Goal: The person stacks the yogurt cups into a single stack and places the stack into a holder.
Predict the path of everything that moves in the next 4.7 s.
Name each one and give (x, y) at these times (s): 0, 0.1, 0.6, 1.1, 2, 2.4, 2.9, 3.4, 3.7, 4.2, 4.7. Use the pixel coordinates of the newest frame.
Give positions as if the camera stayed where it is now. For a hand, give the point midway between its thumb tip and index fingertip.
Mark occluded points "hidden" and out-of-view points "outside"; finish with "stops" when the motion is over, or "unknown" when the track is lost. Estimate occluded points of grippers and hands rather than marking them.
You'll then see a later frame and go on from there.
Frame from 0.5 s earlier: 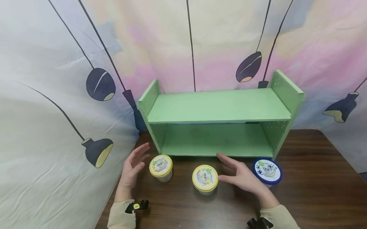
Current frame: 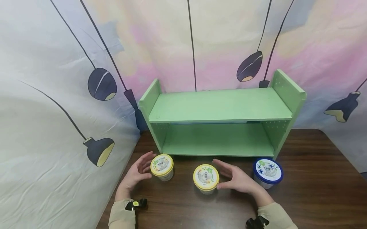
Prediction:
yogurt cup with yellow lid: (163, 167) (163, 167) (163, 167) (163, 167) (164, 165) (165, 165) (166, 165) (176, 163) (182, 159) (196, 162) (205, 166)
left hand: (147, 164) (148, 165) (150, 166) (153, 166) (154, 166) (154, 166) (155, 166) (164, 164) (171, 160) (186, 161) (195, 163)

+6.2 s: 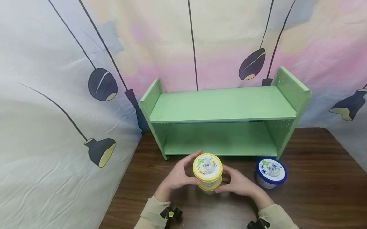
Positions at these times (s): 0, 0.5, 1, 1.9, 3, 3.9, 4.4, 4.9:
right hand: (209, 178) (214, 172) (219, 169) (277, 158) (272, 170) (273, 172) (273, 172) (270, 170)

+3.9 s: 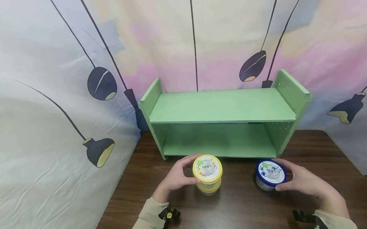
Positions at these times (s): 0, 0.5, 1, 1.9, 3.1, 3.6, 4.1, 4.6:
yogurt cup with blue lid: (271, 175) (271, 175) (268, 173) (247, 159) (213, 158) (209, 159) stops
right hand: (272, 174) (272, 173) (269, 172) (248, 158) (217, 155) (212, 155) (210, 156) (209, 157)

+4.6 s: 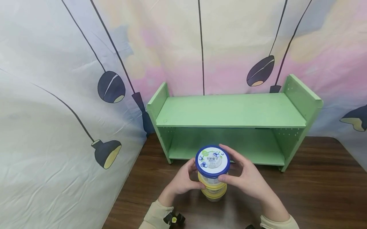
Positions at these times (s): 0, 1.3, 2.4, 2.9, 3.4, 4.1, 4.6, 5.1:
left hand: (202, 172) (202, 171) (202, 171) (200, 173) (183, 158) (157, 129) (148, 123) (147, 117)
right hand: (214, 161) (215, 162) (215, 164) (217, 163) (218, 165) (223, 169) (223, 171) (228, 174)

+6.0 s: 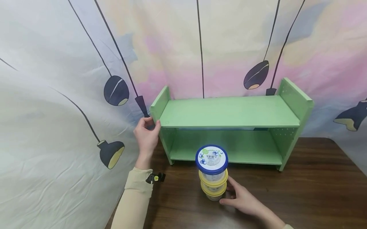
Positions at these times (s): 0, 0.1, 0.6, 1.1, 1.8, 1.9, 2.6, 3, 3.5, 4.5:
yogurt cup with yellow lid: (213, 183) (213, 183) (213, 183) (212, 183) (215, 179) (215, 177) (229, 136) (232, 105) (230, 86) (223, 87)
yogurt cup with yellow lid: (214, 195) (214, 195) (214, 195) (213, 193) (215, 190) (216, 189) (228, 151) (230, 128) (228, 109) (222, 109)
yogurt cup with blue lid: (212, 164) (212, 164) (212, 164) (211, 165) (213, 161) (214, 159) (229, 110) (234, 72) (230, 52) (222, 58)
right hand: (217, 186) (216, 186) (214, 186) (210, 185) (212, 182) (213, 180) (224, 144) (226, 118) (225, 99) (218, 98)

